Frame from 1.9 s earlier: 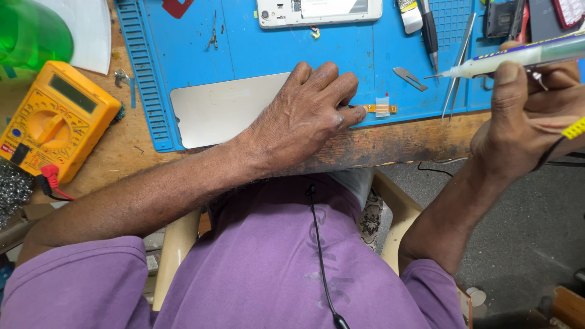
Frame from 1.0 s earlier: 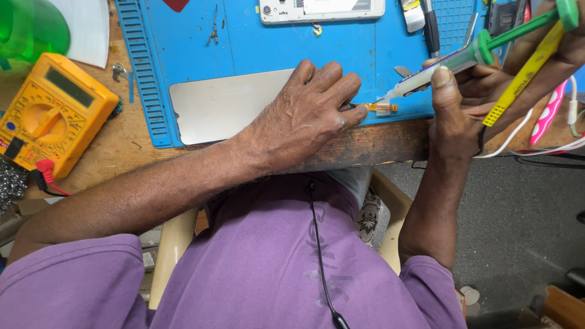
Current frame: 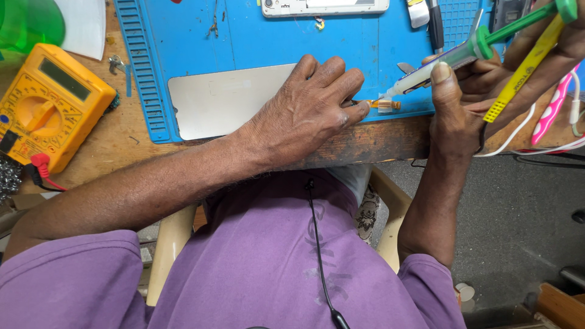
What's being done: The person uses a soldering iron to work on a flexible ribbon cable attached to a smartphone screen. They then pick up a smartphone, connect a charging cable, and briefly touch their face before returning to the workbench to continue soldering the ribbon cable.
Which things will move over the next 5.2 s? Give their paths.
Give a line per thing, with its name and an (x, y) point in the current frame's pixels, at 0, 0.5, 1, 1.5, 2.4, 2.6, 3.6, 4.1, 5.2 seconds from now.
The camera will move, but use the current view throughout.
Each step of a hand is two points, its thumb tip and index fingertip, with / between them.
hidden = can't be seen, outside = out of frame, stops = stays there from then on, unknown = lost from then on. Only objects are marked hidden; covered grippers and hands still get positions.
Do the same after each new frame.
flux syringe with green plunger: (462, 56) (467, 55) (520, 27) (486, 6) stops
yellow soldering iron: (537, 57) (545, 57) outside (489, 112) (451, 88) (450, 89) (474, 116) (470, 118) (469, 116)
left hand: (344, 113)/(360, 106) (346, 114)/(360, 106) (347, 119)/(362, 115) (345, 128)/(363, 124) (342, 133)/(365, 123) (344, 133)/(365, 124) (340, 116)/(358, 107) (341, 115)/(352, 107) (341, 114)/(353, 107)
right hand: (441, 68)/(466, 53) (455, 70)/(485, 61) (563, 47)/(577, 31) (470, 98)/(490, 93) (434, 73)/(445, 60) (434, 73)/(445, 60) (449, 107)/(449, 101) (442, 108)/(444, 104) (442, 108)/(444, 102)

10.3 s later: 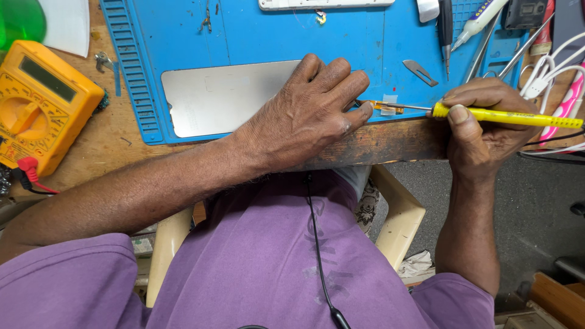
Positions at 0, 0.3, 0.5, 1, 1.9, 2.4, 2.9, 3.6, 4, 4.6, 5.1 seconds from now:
yellow soldering iron: (483, 115) (486, 113) (483, 114) (482, 114) (484, 113) (488, 113) (507, 112) (496, 117) (499, 117) (500, 118) (442, 106)
left hand: (348, 120)/(362, 107) (349, 119)/(363, 106) (349, 119)/(362, 107) (349, 119)/(363, 106) (350, 119)/(364, 106) (350, 119)/(364, 105) (350, 116)/(366, 108) (349, 115)/(373, 106) (347, 113)/(377, 107) (350, 114)/(376, 108) (357, 109)/(372, 101)
right hand: (458, 106)/(457, 103) (460, 105)/(459, 105) (457, 106)/(456, 106) (458, 107)/(456, 105) (459, 106)/(457, 105) (462, 105)/(460, 105) (489, 106)/(488, 90) (487, 115)/(483, 90) (485, 117)/(483, 89) (487, 120)/(485, 90) (395, 109)/(423, 91)

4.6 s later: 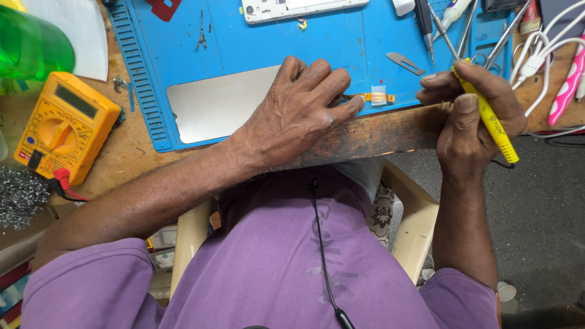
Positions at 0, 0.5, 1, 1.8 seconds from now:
yellow soldering iron: (477, 97) (416, 92) (411, 88) (405, 90)
left hand: (335, 109)/(359, 101) (339, 103)/(353, 94) (348, 106)/(344, 106) (346, 110)/(340, 107)
right hand: (463, 100)/(461, 71) (375, 100)/(395, 79) (370, 103)/(390, 74) (365, 106)/(387, 72)

